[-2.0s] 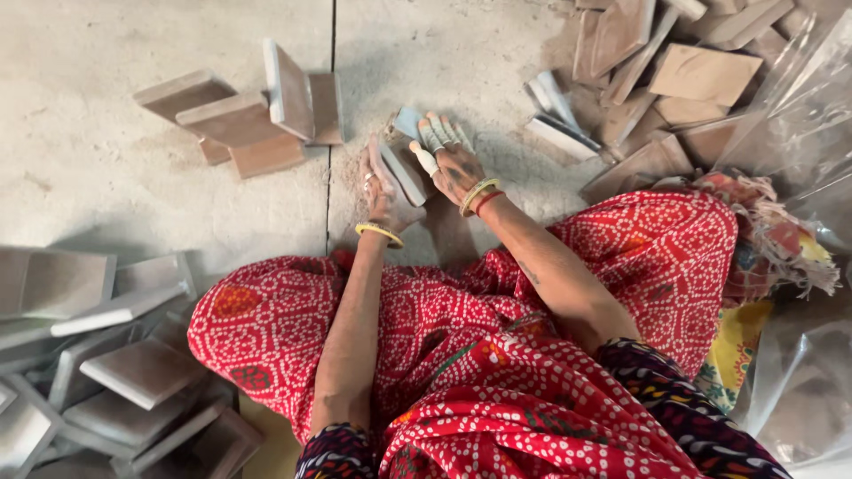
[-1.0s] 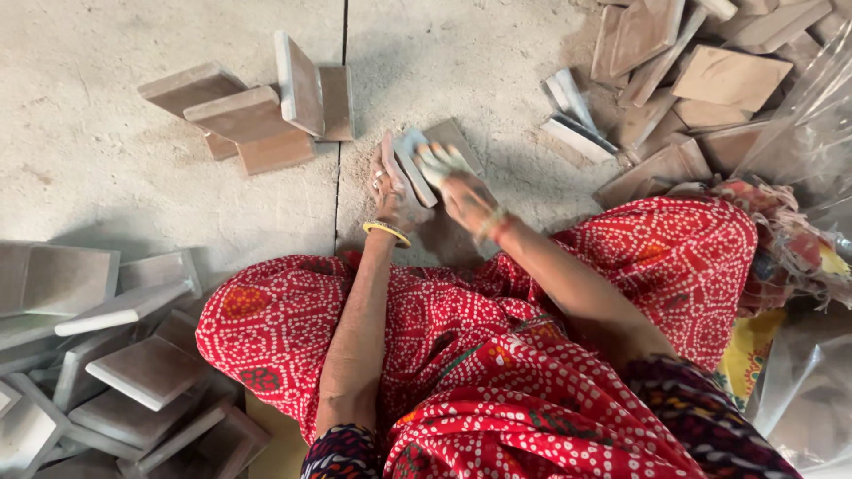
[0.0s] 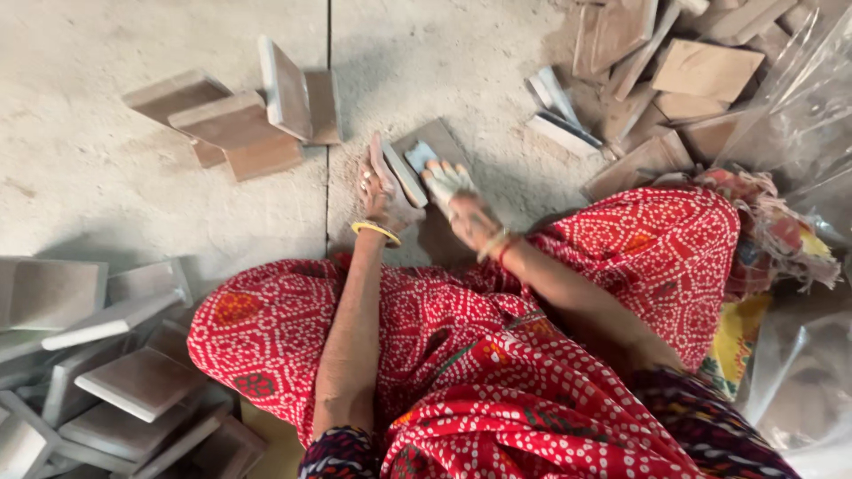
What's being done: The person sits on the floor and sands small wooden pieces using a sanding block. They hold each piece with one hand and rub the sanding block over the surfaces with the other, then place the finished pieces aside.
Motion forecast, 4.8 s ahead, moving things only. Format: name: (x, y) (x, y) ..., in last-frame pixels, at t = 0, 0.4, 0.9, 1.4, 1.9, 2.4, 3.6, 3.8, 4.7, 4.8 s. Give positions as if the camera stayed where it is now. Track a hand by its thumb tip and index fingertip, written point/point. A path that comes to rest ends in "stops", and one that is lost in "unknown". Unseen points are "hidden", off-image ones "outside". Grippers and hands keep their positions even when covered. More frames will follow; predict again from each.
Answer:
light blue sanding block: (421, 157) (408, 145) (400, 139) (435, 127) (436, 148) (450, 130) (445, 132) (436, 128) (404, 146) (417, 146)
left hand: (429, 212)/(369, 132) (427, 215)/(370, 129) (428, 203)/(370, 128) (430, 214)/(377, 128) (431, 210)/(380, 127) (431, 213)/(377, 130) (431, 215)/(379, 130) (432, 210)/(380, 131) (426, 191)/(376, 127) (425, 204)/(374, 138)
right hand: (441, 175)/(431, 150) (445, 156)/(404, 144) (442, 161)/(402, 137) (462, 193)/(456, 178) (443, 178)/(435, 146) (459, 197)/(438, 177) (436, 172)/(429, 138) (443, 188)/(436, 160) (412, 174)/(403, 141) (429, 181)/(418, 153)

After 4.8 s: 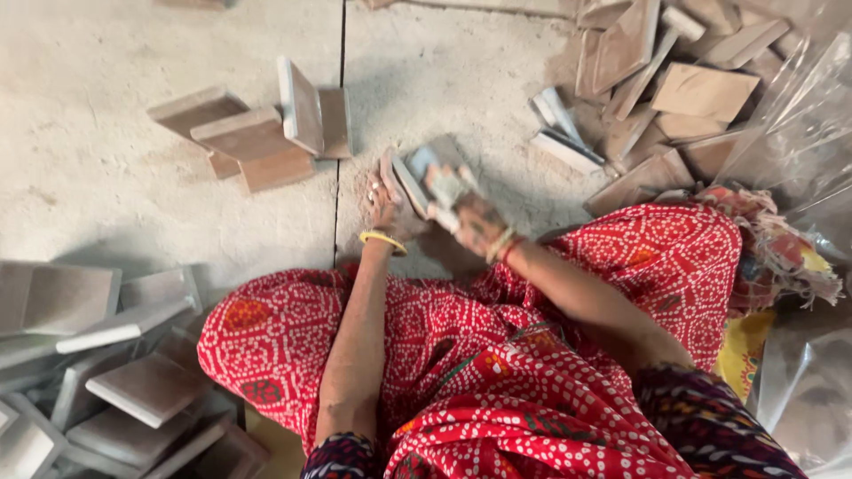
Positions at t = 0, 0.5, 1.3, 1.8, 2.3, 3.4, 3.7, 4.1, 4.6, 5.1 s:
light blue sanding block: (423, 162) (430, 143) (445, 139) (415, 163) (432, 150) (425, 135) (431, 130) (400, 145) (443, 142) (428, 150)
T-shaped wooden piece: (419, 178) (413, 177) (419, 173) (417, 179) (418, 179) (413, 181) (415, 177) (415, 177) (412, 163) (404, 188)
left hand: (429, 218)/(382, 153) (431, 224)/(379, 149) (431, 220)/(385, 150) (434, 214)/(379, 147) (432, 223)/(380, 153) (432, 223)/(378, 152) (430, 224)/(380, 148) (429, 206)/(375, 145) (424, 204)/(371, 135) (414, 199)/(363, 162)
right hand: (434, 196)/(423, 169) (439, 206)/(435, 182) (439, 205)/(430, 184) (425, 201)/(411, 176) (444, 199)/(435, 182) (433, 192)/(419, 166) (441, 188)/(442, 181) (417, 191)/(405, 163) (447, 195)/(449, 179) (427, 187)/(420, 155)

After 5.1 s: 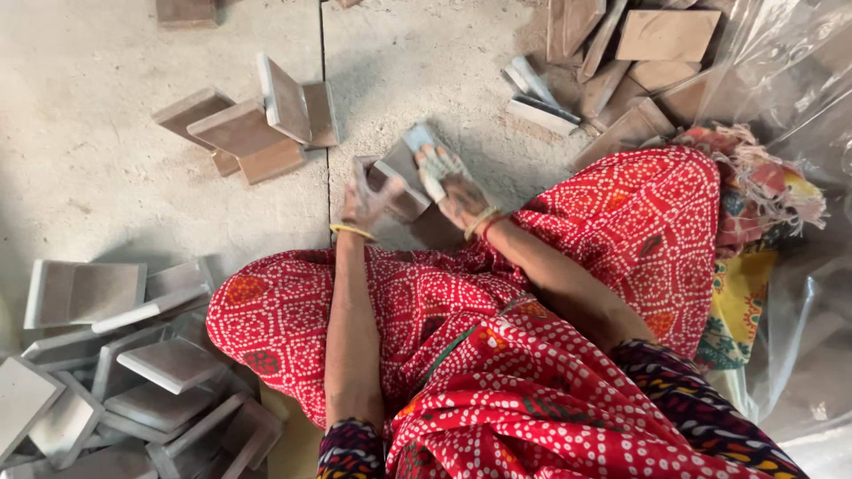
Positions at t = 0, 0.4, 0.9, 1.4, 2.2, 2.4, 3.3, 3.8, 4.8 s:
light blue sanding block: (422, 138) (445, 127) (421, 146) (488, 141) (407, 164) (425, 122) (402, 137) (397, 141) (384, 140)
T-shaped wooden piece: (403, 178) (422, 177) (429, 182) (419, 168) (431, 167) (432, 161) (426, 175) (421, 178) (422, 196)
left hand: (413, 187)/(363, 157) (416, 183)/(403, 175) (447, 194)/(432, 177) (430, 174)/(415, 152) (457, 199)/(435, 143) (454, 188)/(433, 126) (439, 189)/(423, 164) (442, 185)/(428, 170) (428, 159)/(423, 141)
right hand: (424, 174)/(415, 144) (446, 143)/(441, 122) (448, 170)/(432, 150) (513, 152)/(493, 135) (446, 185)/(423, 170) (473, 149)/(445, 136) (433, 172)/(421, 151) (441, 171)/(428, 153) (419, 159)/(403, 148)

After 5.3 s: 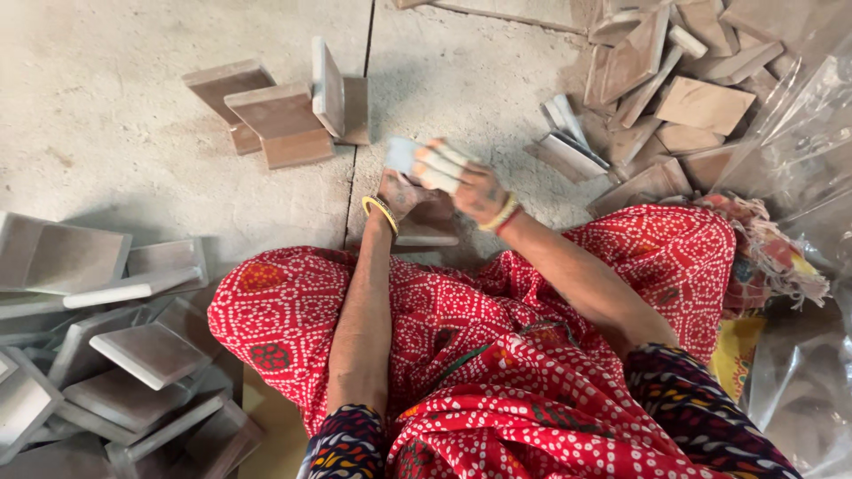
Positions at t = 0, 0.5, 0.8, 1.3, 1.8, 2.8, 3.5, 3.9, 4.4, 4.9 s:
light blue sanding block: (403, 156) (459, 135) (456, 118) (416, 125) (420, 143) (411, 107) (485, 158) (498, 173) (475, 204) (486, 189)
T-shaped wooden piece: (429, 216) (429, 175) (435, 172) (422, 180) (437, 179) (422, 172) (462, 190) stops
left hand: (396, 148)/(426, 145) (443, 177)/(434, 143) (445, 181)/(440, 142) (432, 179)/(432, 160) (446, 187)/(443, 168) (434, 181)/(429, 159) (456, 211)/(451, 182) (470, 212)/(472, 183) (475, 203)/(440, 154) (471, 211)/(430, 149)
right hand: (440, 175)/(425, 168) (473, 182)/(469, 159) (464, 170)/(459, 133) (450, 169)/(440, 154) (468, 183)/(456, 161) (444, 174)/(440, 160) (524, 201)/(510, 174) (529, 217)/(508, 189) (499, 220)/(489, 208) (512, 225)/(498, 199)

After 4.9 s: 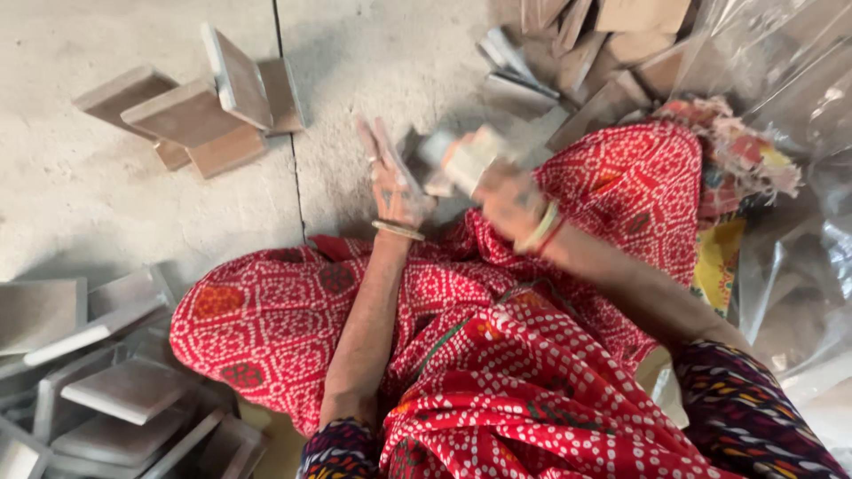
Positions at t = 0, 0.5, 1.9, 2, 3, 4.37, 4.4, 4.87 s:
light blue sanding block: (439, 146) (441, 112) (378, 110) (369, 120) (371, 140) (348, 173) (348, 180) (348, 149)
T-shaped wooden piece: (418, 160) (398, 159) (384, 155) (376, 164) (374, 166) (383, 157) (382, 158) (376, 158)
left hand: (432, 172)/(370, 117) (399, 174)/(380, 128) (396, 186)/(381, 161) (389, 196)/(372, 165) (378, 192)/(367, 175) (378, 196)/(363, 184) (378, 197)/(364, 184) (371, 192)/(362, 185)
right hand: (475, 178)/(454, 155) (489, 163)/(468, 140) (425, 157)/(418, 139) (420, 173)/(411, 152) (423, 177)/(398, 151) (408, 188)/(389, 174) (406, 192)/(386, 179) (397, 189)/(381, 178)

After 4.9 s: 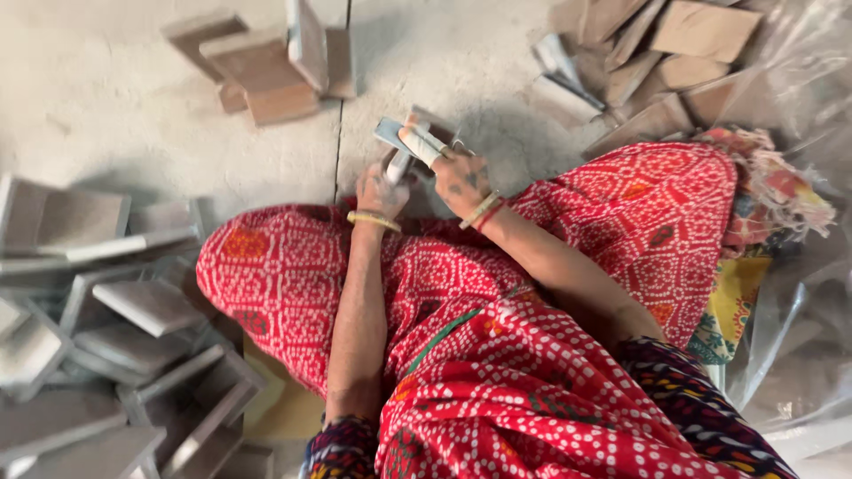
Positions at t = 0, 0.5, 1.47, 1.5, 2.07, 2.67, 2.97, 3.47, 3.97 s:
light blue sanding block: (391, 133) (382, 140) (409, 109) (405, 112) (409, 113) (405, 113) (386, 112) (387, 104) (378, 128)
T-shaped wooden piece: (415, 148) (420, 138) (421, 139) (422, 139) (428, 146) (420, 144) (393, 153) (402, 147) (419, 144)
left hand: (405, 179)/(397, 171) (414, 165)/(410, 156) (428, 169)/(407, 145) (430, 170)/(414, 149) (428, 181)/(423, 163) (426, 177)/(419, 159) (410, 186)/(398, 161) (412, 176)/(399, 148) (419, 173)/(412, 145)
right hand: (430, 180)/(417, 167) (431, 168)/(402, 139) (437, 157)/(431, 142) (440, 156)/(434, 141) (449, 169)/(429, 137) (437, 154)/(429, 132) (422, 150)/(405, 125) (427, 154)/(409, 121) (425, 171)/(405, 148)

